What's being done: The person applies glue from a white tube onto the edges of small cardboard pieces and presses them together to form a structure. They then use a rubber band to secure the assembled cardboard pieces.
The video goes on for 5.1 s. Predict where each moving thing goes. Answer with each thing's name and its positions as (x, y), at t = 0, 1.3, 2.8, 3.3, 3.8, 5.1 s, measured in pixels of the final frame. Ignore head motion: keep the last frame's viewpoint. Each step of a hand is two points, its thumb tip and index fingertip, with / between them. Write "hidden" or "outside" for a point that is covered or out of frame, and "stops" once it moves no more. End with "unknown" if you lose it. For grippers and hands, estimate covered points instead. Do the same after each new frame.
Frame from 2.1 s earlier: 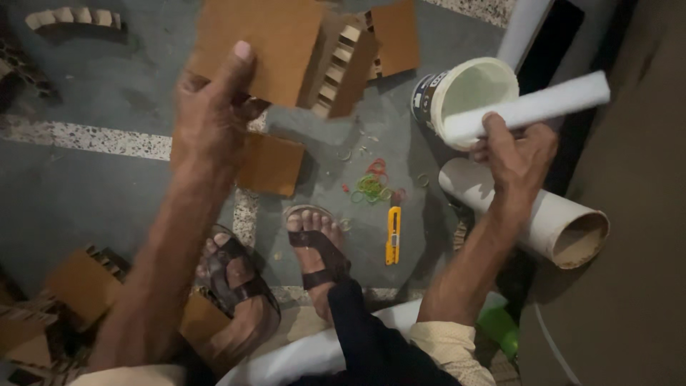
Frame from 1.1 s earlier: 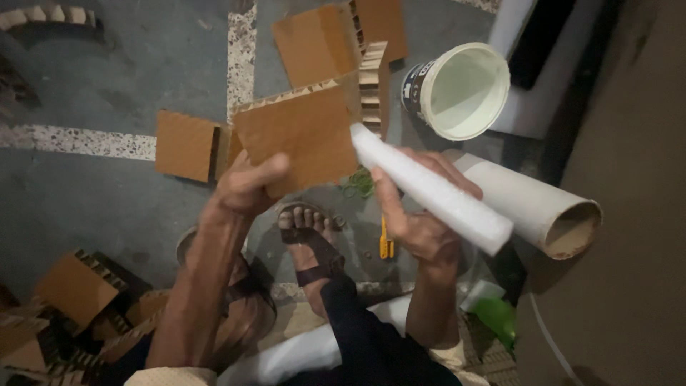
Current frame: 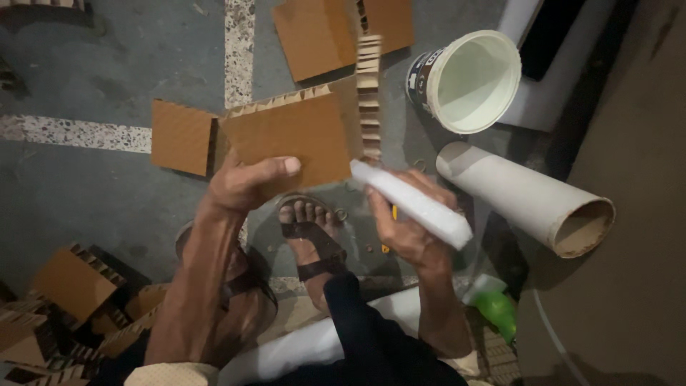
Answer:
white foam strip: (412, 204) (433, 147) (430, 189) (456, 134) (430, 183) (436, 176)
hinged honeycomb cardboard piece: (308, 129) (335, 124) (322, 111) (324, 115) (223, 37) (179, 29)
left hand: (289, 164)/(300, 134) (336, 162)/(308, 134) (324, 145)/(306, 111) (319, 150)/(295, 121) (197, 85)/(132, 47) (83, 244)/(61, 249)
right hand: (374, 187)/(384, 182) (384, 120)/(397, 115) (381, 168)/(376, 172) (396, 147)/(398, 137) (384, 187)/(395, 180) (395, 168)/(414, 163)

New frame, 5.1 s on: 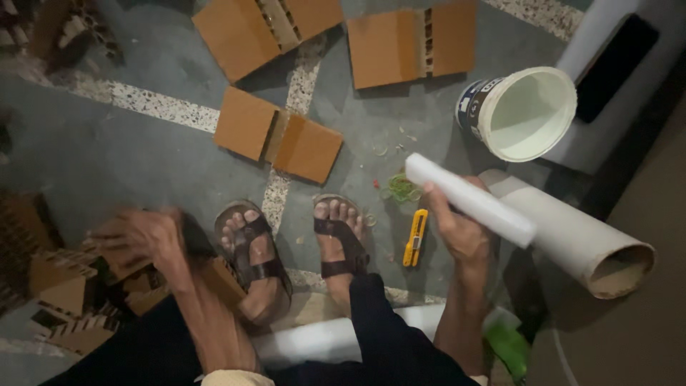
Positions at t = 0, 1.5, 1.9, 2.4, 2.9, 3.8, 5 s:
white foam strip: (471, 199) (563, 123) (526, 103) (598, 129) (570, 163) (481, 196) (467, 210)
hinged honeycomb cardboard piece: hidden (166, 124) (154, 117) (181, 125) (357, 103) (370, 145) (377, 154)
left hand: (126, 206)/(106, 208) (155, 131)/(97, 150) (185, 149)/(179, 153) (112, 183)/(122, 153) (310, 152)/(320, 121) (349, 187)/(359, 166) (380, 184)/(368, 167)
right hand: (430, 185)/(449, 184) (526, 122)/(560, 112) (500, 106)/(523, 97) (575, 121)/(563, 122) (546, 167)/(545, 145) (432, 164)/(437, 162) (421, 174)/(449, 166)

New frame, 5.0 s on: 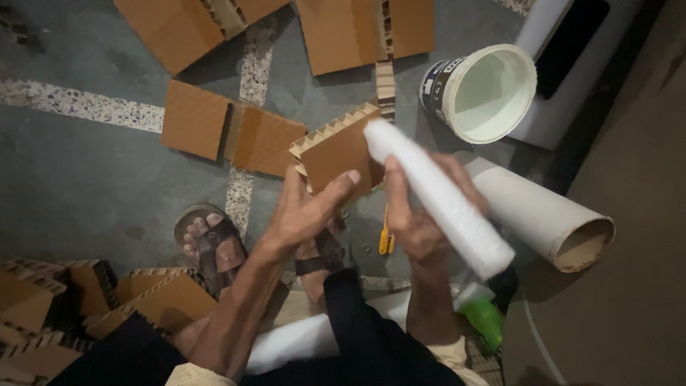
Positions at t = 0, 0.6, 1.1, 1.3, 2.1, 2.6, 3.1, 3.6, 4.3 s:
white foam strip: (438, 198) (426, 228) (429, 210) (471, 219) (414, 216) (439, 202) (521, 99) (503, 75) (498, 85)
hinged honeycomb cardboard piece: (345, 145) (338, 138) (335, 136) (336, 135) (375, 53) outside stops
left hand: (351, 175)/(336, 158) (340, 167)/(335, 153) (338, 170)/(338, 154) (340, 168)/(340, 147) (380, 82)/(341, 56) (204, 131)/(160, 105) (103, 184)/(42, 170) (122, 146)/(72, 98) (265, 291)/(259, 251)
right hand: (390, 164)/(418, 154) (383, 206)/(391, 205) (389, 189)/(392, 189) (401, 188)/(403, 189) (377, 214)/(385, 206) (399, 191)/(421, 183) (494, 105)/(532, 95) (470, 82)/(503, 63) (466, 99)/(492, 83)

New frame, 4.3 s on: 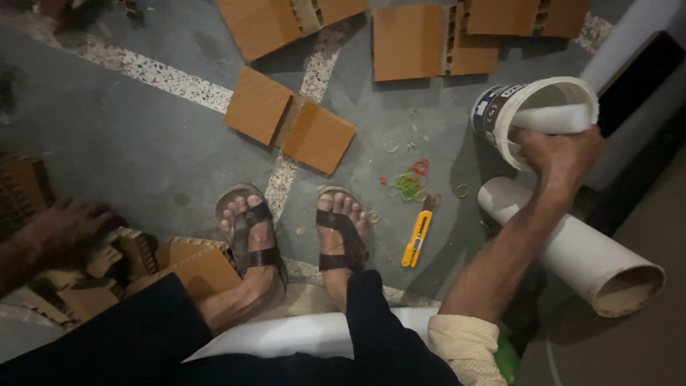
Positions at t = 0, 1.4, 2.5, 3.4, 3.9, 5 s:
white foam strip: (551, 119) (579, 119) (594, 190) (455, 182) (522, 138) (493, 218)
hinged honeycomb cardboard piece: hidden hidden (374, 76) (385, 101) (380, 131) (373, 108)
left hand: (280, 283)/(281, 243) (106, 83)/(98, 31) (324, 93)/(330, 72) (352, 121)/(356, 109) (352, 126)/(359, 102) (346, 160)/(350, 155)
right hand: (515, 128)/(545, 116) (544, 135)/(577, 126) (574, 193)/(578, 185) (419, 163)/(421, 157) (488, 122)/(510, 112) (467, 192)/(474, 185)

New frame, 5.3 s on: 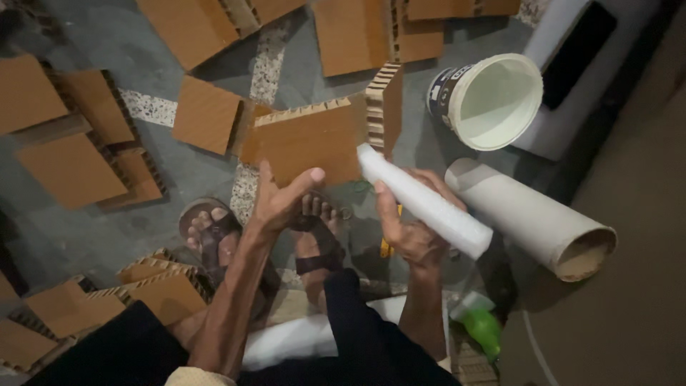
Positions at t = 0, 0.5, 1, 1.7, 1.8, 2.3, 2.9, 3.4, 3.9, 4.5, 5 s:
white foam strip: (424, 200) (427, 153) (454, 188) (422, 230) (419, 230) (433, 177) (485, 235) (422, 229) (417, 204) (479, 200) (507, 96)
hinged honeycomb cardboard piece: (327, 134) (326, 157) (344, 159) (339, 133) (341, 132) (348, 149) (337, 129) (331, 111) hidden hidden hidden
hinged honeycomb cardboard piece: (48, 131) (48, 131) (48, 131) (48, 131) (48, 131) (48, 131) (48, 131) (48, 131) (48, 131) (24, 109) (174, 104)
left hand: (314, 170)/(314, 147) (326, 183)/(329, 175) (329, 188)/(334, 176) (335, 167)/(337, 160) (340, 169)/(341, 161) (350, 183)/(342, 172) (336, 166)/(337, 159) (328, 143)/(327, 135) (171, 38)/(82, 2) (92, 142)/outside (124, 146)/(109, 119)
right hand: (383, 183)/(400, 174) (391, 142)/(401, 136) (419, 173)/(414, 170) (385, 201)/(396, 197) (383, 198)/(395, 194) (389, 146)/(410, 142) (414, 192)/(429, 184) (382, 215)/(380, 215) (381, 201)/(401, 192) (437, 177)/(468, 175) (483, 102)/(497, 92)

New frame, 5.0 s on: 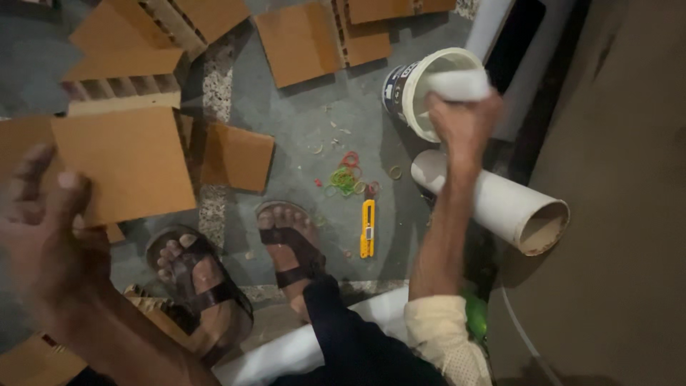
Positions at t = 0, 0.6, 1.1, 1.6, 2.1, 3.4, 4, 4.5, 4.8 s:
white foam strip: (459, 86) (517, 106) (501, 127) (413, 189) (405, 207) (392, 224) (398, 210) (400, 191) (409, 230)
hinged honeycomb cardboard piece: (126, 134) (241, 134) (282, 143) (306, 166) (288, 168) (315, 155) (310, 158) (317, 158) (309, 145)
left hand: (78, 183)/(57, 158) (213, 192)/(188, 137) (234, 164)/(242, 138) (285, 199)/(296, 169) (276, 199)/(287, 165) (314, 183)/(299, 159) (308, 182)/(297, 162) (313, 179)/(292, 157) (302, 165)/(294, 147)
right hand: (437, 94)/(449, 82) (476, 104)/(481, 107) (473, 136)/(469, 130) (361, 160)/(360, 156) (359, 190)/(367, 189) (358, 193)/(363, 186) (359, 187)/(361, 188) (355, 172)/(363, 169) (369, 217)/(377, 212)

